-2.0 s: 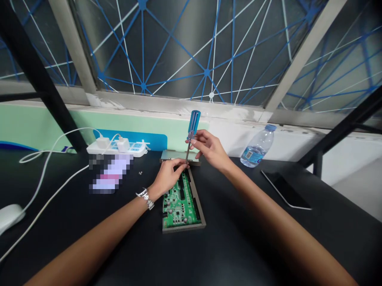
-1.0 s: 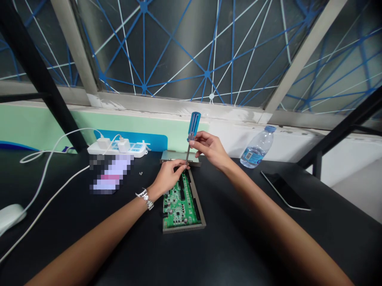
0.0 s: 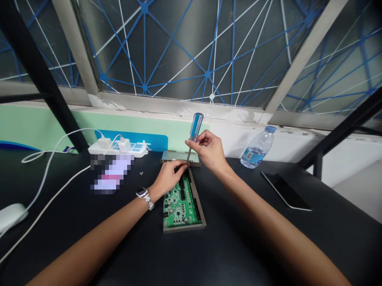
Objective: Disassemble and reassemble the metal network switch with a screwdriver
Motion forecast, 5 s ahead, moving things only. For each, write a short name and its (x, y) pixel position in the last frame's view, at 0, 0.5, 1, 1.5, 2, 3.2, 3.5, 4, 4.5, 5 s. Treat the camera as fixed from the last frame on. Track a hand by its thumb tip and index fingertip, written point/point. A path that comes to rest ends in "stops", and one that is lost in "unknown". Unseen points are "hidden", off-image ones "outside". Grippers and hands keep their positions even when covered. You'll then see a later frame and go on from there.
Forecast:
blue-handled screwdriver: (194, 133) (192, 133) (193, 133) (193, 134) (193, 134) (193, 135) (195, 136) (198, 133) (200, 136) (201, 142)
left hand: (187, 165)/(191, 164) (186, 165)/(191, 166) (186, 165)/(192, 167) (187, 165)/(192, 168) (189, 166)/(194, 170) (180, 168)/(184, 171) (178, 167)/(183, 169) (146, 167)/(144, 168) (143, 169)/(143, 171) (169, 173)/(168, 175)
right hand: (186, 141)/(199, 143) (189, 144)/(192, 140) (192, 145)/(191, 141) (192, 146)/(194, 140) (192, 144)/(194, 140) (190, 145)/(195, 142) (189, 144)/(196, 140) (195, 138)/(198, 136) (194, 138)/(199, 136) (191, 143)/(202, 141)

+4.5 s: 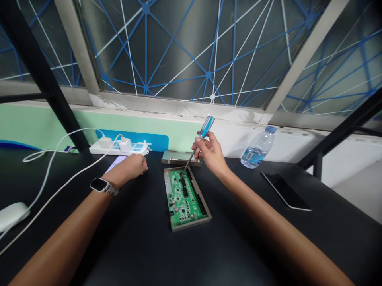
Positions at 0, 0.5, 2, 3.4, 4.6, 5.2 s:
blue-handled screwdriver: (201, 137) (202, 142) (203, 141) (182, 128) (172, 134) (172, 134)
left hand: (144, 169)/(144, 171) (170, 172)/(169, 175) (171, 177)/(171, 179) (172, 172)/(170, 174) (172, 164)/(170, 165) (174, 160)/(172, 162)
right hand: (195, 139)/(200, 136) (192, 144)/(203, 142) (194, 142)/(204, 140) (171, 134)/(178, 128) (165, 140)/(169, 134) (165, 142)/(169, 134)

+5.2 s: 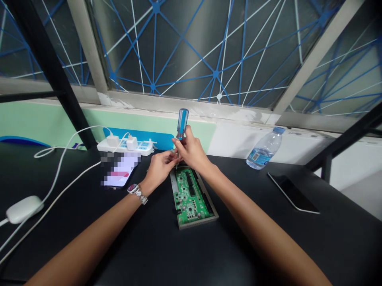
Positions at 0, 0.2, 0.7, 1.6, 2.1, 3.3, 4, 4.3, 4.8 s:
blue-handled screwdriver: (181, 133) (181, 133) (182, 133) (182, 132) (182, 132) (189, 133) (187, 133) (190, 134) (189, 135)
left hand: (181, 159)/(179, 161) (182, 159)/(180, 161) (181, 160)/(182, 160) (181, 160)/(183, 163) (170, 168)/(175, 167) (186, 163)/(187, 160) (188, 163)/(190, 161) (190, 163)/(192, 161) (190, 161)/(193, 163)
right hand: (174, 141)/(178, 133) (174, 141)/(178, 133) (174, 143)/(178, 136) (180, 149)/(176, 147) (180, 149)/(179, 148) (183, 150)/(187, 150) (180, 149)/(188, 150) (179, 149)/(187, 151) (181, 152)/(179, 150)

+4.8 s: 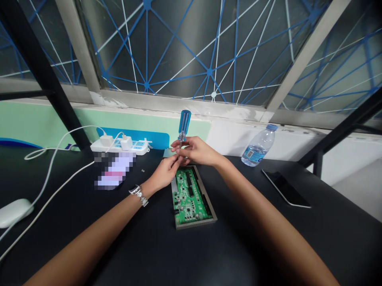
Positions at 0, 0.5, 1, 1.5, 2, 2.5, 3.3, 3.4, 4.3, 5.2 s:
left hand: (184, 160)/(188, 161) (185, 161)/(183, 157) (183, 160)/(178, 161) (180, 160)/(182, 162) (182, 161)/(182, 158) (181, 161)/(180, 161) (180, 161)/(184, 161) (180, 161)/(184, 160) (180, 161)/(183, 162) (178, 162)/(181, 164)
right hand: (175, 151)/(173, 149) (176, 152)/(176, 153) (174, 149)/(182, 151) (178, 153)/(173, 148) (177, 150)/(178, 150) (175, 148)/(183, 149) (175, 148)/(181, 151) (175, 148)/(179, 145) (181, 142)/(182, 138) (178, 140)/(186, 138)

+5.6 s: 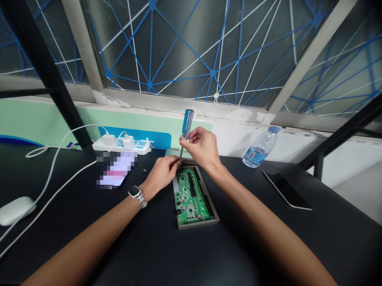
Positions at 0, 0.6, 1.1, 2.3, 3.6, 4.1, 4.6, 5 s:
blue-handled screwdriver: (186, 133) (184, 132) (221, 113) (199, 137) (206, 134) (209, 133) (210, 131) (213, 130)
metal switch chassis with green circuit board: (193, 195) (194, 196) (185, 210) (180, 187) stops
left hand: (180, 162)/(184, 164) (179, 165)/(182, 166) (190, 183)/(187, 169) (143, 170)/(145, 170) (173, 163)/(171, 165) (176, 162)/(173, 166) (176, 162)/(174, 166) (178, 165)/(176, 167)
right hand: (183, 140)/(189, 140) (179, 138)/(187, 140) (219, 107)/(217, 116) (190, 143)/(199, 139) (198, 136)/(206, 133) (200, 134)/(207, 132) (202, 133)/(209, 131) (203, 131)/(211, 129)

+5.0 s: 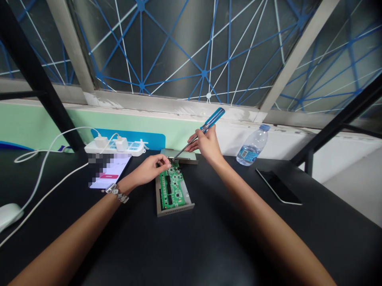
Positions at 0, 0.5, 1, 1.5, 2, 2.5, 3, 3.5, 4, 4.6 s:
blue-handled screwdriver: (204, 130) (201, 129) (202, 129) (202, 129) (201, 129) (197, 127) (190, 129) (184, 133) (182, 134) (180, 133)
metal switch chassis with green circuit board: (173, 188) (173, 188) (173, 188) (173, 188) (173, 188) (173, 187) (170, 199) (168, 202) stops
left hand: (170, 165)/(169, 167) (171, 167)/(170, 169) (172, 168)/(171, 169) (173, 168)/(173, 170) (173, 167)/(174, 170) (174, 168)/(174, 164) (169, 168)/(174, 168) (169, 168)/(174, 170) (170, 169)/(174, 170) (179, 161)/(178, 161)
right hand: (194, 131)/(202, 129) (192, 130)/(200, 128) (193, 130)/(201, 128) (193, 130)/(200, 128) (192, 129)/(198, 125) (188, 129)/(193, 124) (182, 134)/(188, 132) (178, 138)/(183, 137) (176, 141)/(180, 137) (174, 141)/(180, 139)

